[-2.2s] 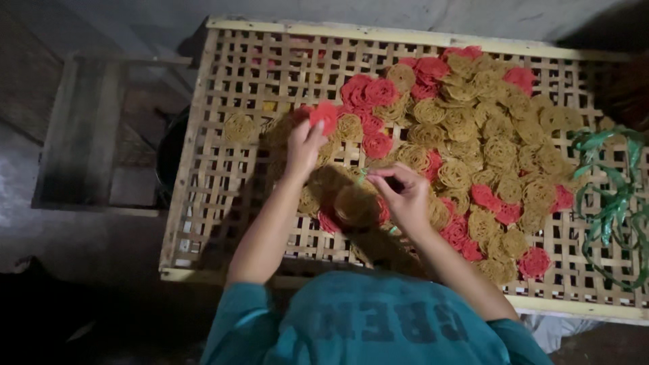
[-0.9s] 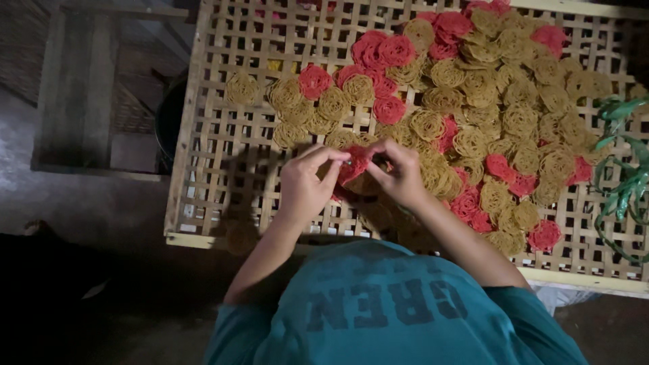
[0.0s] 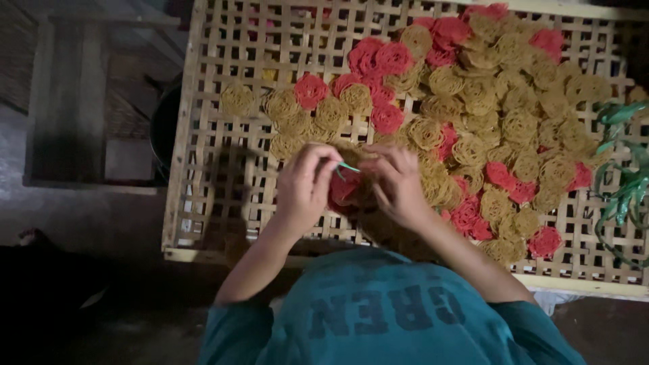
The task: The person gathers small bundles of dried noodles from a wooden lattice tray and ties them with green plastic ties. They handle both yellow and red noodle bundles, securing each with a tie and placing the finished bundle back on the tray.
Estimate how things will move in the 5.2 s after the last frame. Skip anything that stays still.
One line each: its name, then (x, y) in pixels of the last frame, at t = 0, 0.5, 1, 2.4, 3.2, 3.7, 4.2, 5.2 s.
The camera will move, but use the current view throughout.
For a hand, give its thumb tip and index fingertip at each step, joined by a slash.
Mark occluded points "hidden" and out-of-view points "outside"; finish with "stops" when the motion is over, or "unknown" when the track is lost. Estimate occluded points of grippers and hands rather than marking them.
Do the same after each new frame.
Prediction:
green plastic tie strung with noodle discs: (363, 195) (377, 197) (363, 183) (364, 190) (357, 185) (365, 179) (375, 171) (354, 181)
red noodle disc: (344, 187) (360, 190) (352, 180) (351, 179) (344, 177) (349, 176) (359, 162) (342, 174)
red noodle disc: (394, 58) (404, 63) (346, 111) (349, 140) (336, 148) (339, 122) (364, 110) (364, 110)
red noodle disc: (310, 91) (310, 91) (310, 91) (310, 91) (310, 91) (310, 91) (327, 74) (345, 136)
left hand: (334, 157)/(334, 156) (407, 76)/(409, 34) (325, 115)/(337, 111) (340, 152)/(343, 137) (330, 157)/(334, 143) (331, 119)/(331, 101) (320, 77)/(312, 65) (337, 148)/(339, 124)
right hand: (371, 179)/(363, 163) (390, 166)/(385, 166) (371, 146)/(372, 140) (357, 145)/(361, 147) (357, 151)/(355, 148) (402, 158)/(394, 165) (398, 157)/(390, 149) (348, 149)/(349, 139)

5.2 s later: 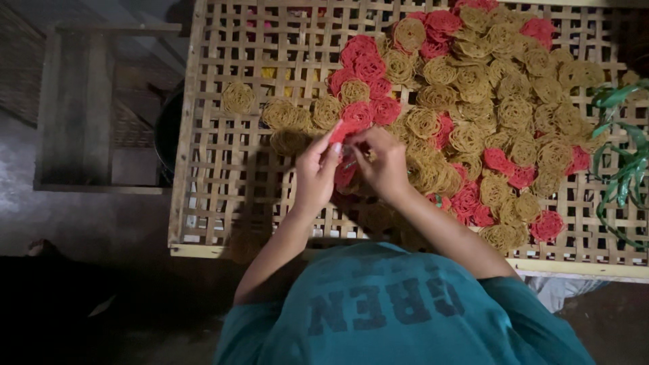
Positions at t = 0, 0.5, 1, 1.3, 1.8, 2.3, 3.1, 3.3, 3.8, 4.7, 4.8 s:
green plastic tie strung with noodle discs: (357, 178) (363, 175) (360, 174) (368, 173) (380, 165) (383, 161) (569, 65) outside outside outside outside
red noodle disc: (340, 133) (349, 141) (343, 149) (355, 160) (353, 159) (359, 157) (641, 29) outside hidden hidden hidden
left hand: (339, 146)/(340, 122) (332, 145)/(338, 137) (330, 148)/(328, 145) (316, 148)/(316, 149) (280, 151)/(283, 151) (244, 127)/(246, 126) outside outside (550, 111)/(556, 105) (458, 28)/outside (459, 23)/outside
right hand: (350, 147)/(350, 136) (355, 142)/(356, 133) (353, 151)/(352, 145) (374, 150)/(347, 135) (425, 202)/(429, 172) (593, 160)/(571, 175) outside outside (607, 103)/(628, 51) (563, 99)/(566, 93) (567, 96)/(569, 90)

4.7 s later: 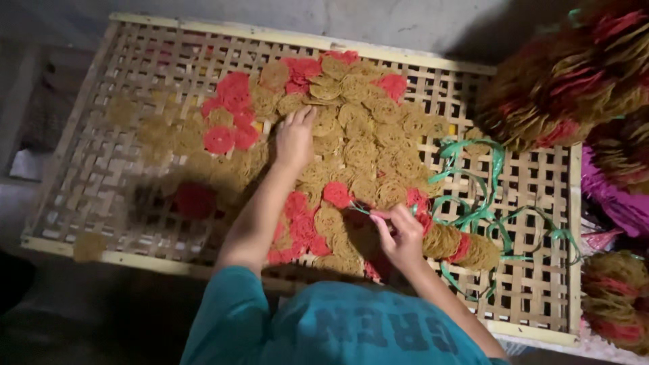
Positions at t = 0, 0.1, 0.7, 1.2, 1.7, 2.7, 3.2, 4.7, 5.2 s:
green plastic tie strung with noodle discs: (448, 243) (448, 246) (437, 243) (441, 244) (439, 243) (451, 252) (449, 249) (461, 250) (456, 248)
yellow noodle disc: hidden hidden (327, 176) (337, 190) (348, 200) (401, 230) hidden hidden hidden
yellow noodle disc: hidden hidden hidden hidden hidden hidden (361, 183) (399, 224) (397, 218)
left hand: (308, 130)/(313, 108) (308, 127)/(311, 109) (317, 185)/(325, 176) (331, 200)/(333, 189) (336, 214)/(342, 195) (382, 195)/(387, 184) (346, 182)/(353, 176) (389, 219)/(395, 211) (387, 234)/(392, 211)
right hand: (374, 217)/(376, 212) (377, 215)/(377, 210) (365, 203)/(366, 200) (360, 201)/(362, 199) (356, 203)/(360, 201) (407, 210)/(404, 212) (395, 203)/(393, 191) (409, 219)/(415, 211) (402, 218)/(410, 202)

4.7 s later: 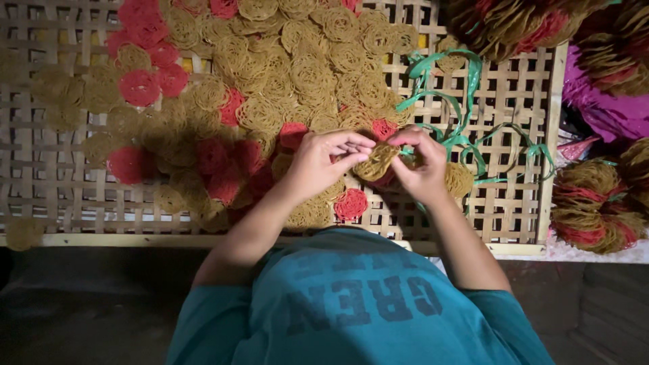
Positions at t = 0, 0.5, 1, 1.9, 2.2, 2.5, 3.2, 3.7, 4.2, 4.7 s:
green plastic tie strung with noodle discs: (444, 179) (439, 177) (434, 176) (432, 175) (432, 175) (428, 175) stops
yellow noodle disc: (376, 161) (373, 154) (342, 140) (334, 129) (337, 131) (339, 133) (340, 132) (344, 134) (348, 131) (350, 142)
left hand: (364, 157)/(370, 148) (363, 175)/(366, 149) (336, 141)/(341, 134) (329, 143)/(334, 129) (332, 146)/(336, 137) (335, 146)/(340, 135) (334, 146)/(334, 129) (337, 151)/(339, 130) (339, 147)/(341, 136) (335, 151)/(343, 137)
right hand: (387, 153)/(393, 143) (379, 153)/(386, 134) (370, 151)/(369, 149) (364, 146)/(365, 139) (360, 142)/(365, 139) (351, 144)/(358, 141) (348, 150)/(353, 146) (349, 145)/(356, 142) (354, 146)/(354, 140) (356, 154)/(351, 148)

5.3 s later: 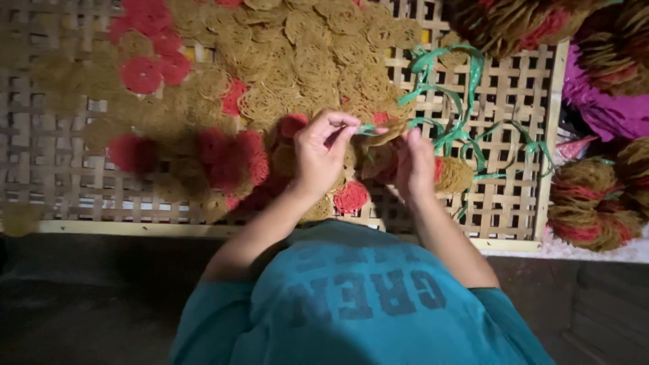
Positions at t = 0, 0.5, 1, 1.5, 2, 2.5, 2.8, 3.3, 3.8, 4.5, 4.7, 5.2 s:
green plastic tie strung with noodle discs: (438, 171) (439, 180) (414, 174) (432, 186) (435, 174) (436, 177) (430, 176) (428, 178) (426, 176) (430, 171) (412, 169) (409, 172)
yellow noodle disc: (384, 135) (388, 159) (384, 147) (379, 152) (375, 157) (379, 159) hidden hidden hidden hidden hidden hidden
yellow noodle disc: hidden hidden hidden hidden hidden hidden (333, 92) (348, 115) (341, 117) (356, 141) (369, 150) (375, 159)
left hand: (354, 127)/(355, 124) (362, 142)/(364, 137) (341, 145)/(344, 140) (361, 140)/(362, 133) (344, 86)/(348, 73) (329, 48)/(335, 42) (321, 98)/(320, 100) (338, 131)/(331, 114) (333, 128)/(339, 114) (332, 133)/(337, 128) (325, 122)/(333, 117) (352, 113)/(356, 94)
right hand: (398, 139)/(381, 142) (402, 139)/(391, 144) (402, 138)/(399, 144) (369, 151)/(371, 135) (379, 131)/(379, 127) (387, 121)/(387, 117) (370, 118)/(371, 111) (359, 124)/(363, 119) (357, 137)/(352, 120) (363, 140)/(363, 125) (384, 144)/(376, 138) (407, 122)/(404, 124)

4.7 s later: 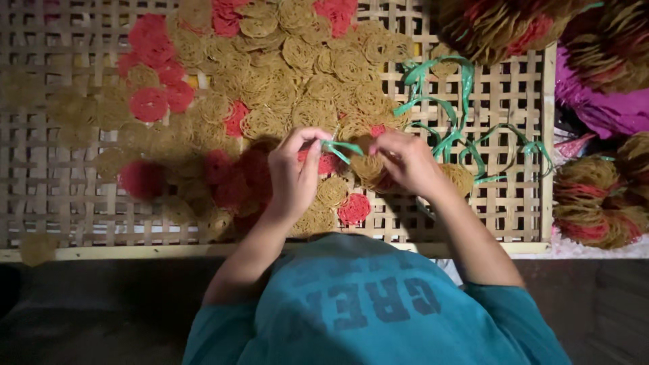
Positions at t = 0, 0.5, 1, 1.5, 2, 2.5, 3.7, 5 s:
green plastic tie strung with noodle discs: (411, 177) (408, 181) (406, 178) (417, 176) (430, 180) (426, 184) (406, 176) (424, 172)
yellow noodle disc: (367, 162) (374, 170) (380, 167) (382, 168) hidden hidden hidden hidden
yellow noodle disc: hidden hidden hidden hidden (344, 118) (348, 131) (366, 166) hidden
left hand: (321, 139)/(327, 134) (347, 128)/(349, 109) (318, 140)/(309, 128) (353, 68)/(361, 57) (338, 121)/(343, 111) (342, 137)/(345, 117) (357, 122)/(361, 117) (344, 126)/(350, 111)
right hand: (382, 155)/(374, 149) (401, 132)/(399, 134) (401, 138)/(400, 135) (396, 131)/(395, 130) (370, 129)/(371, 123) (360, 133)/(362, 128) (381, 145)/(392, 126) (364, 123)/(368, 120)

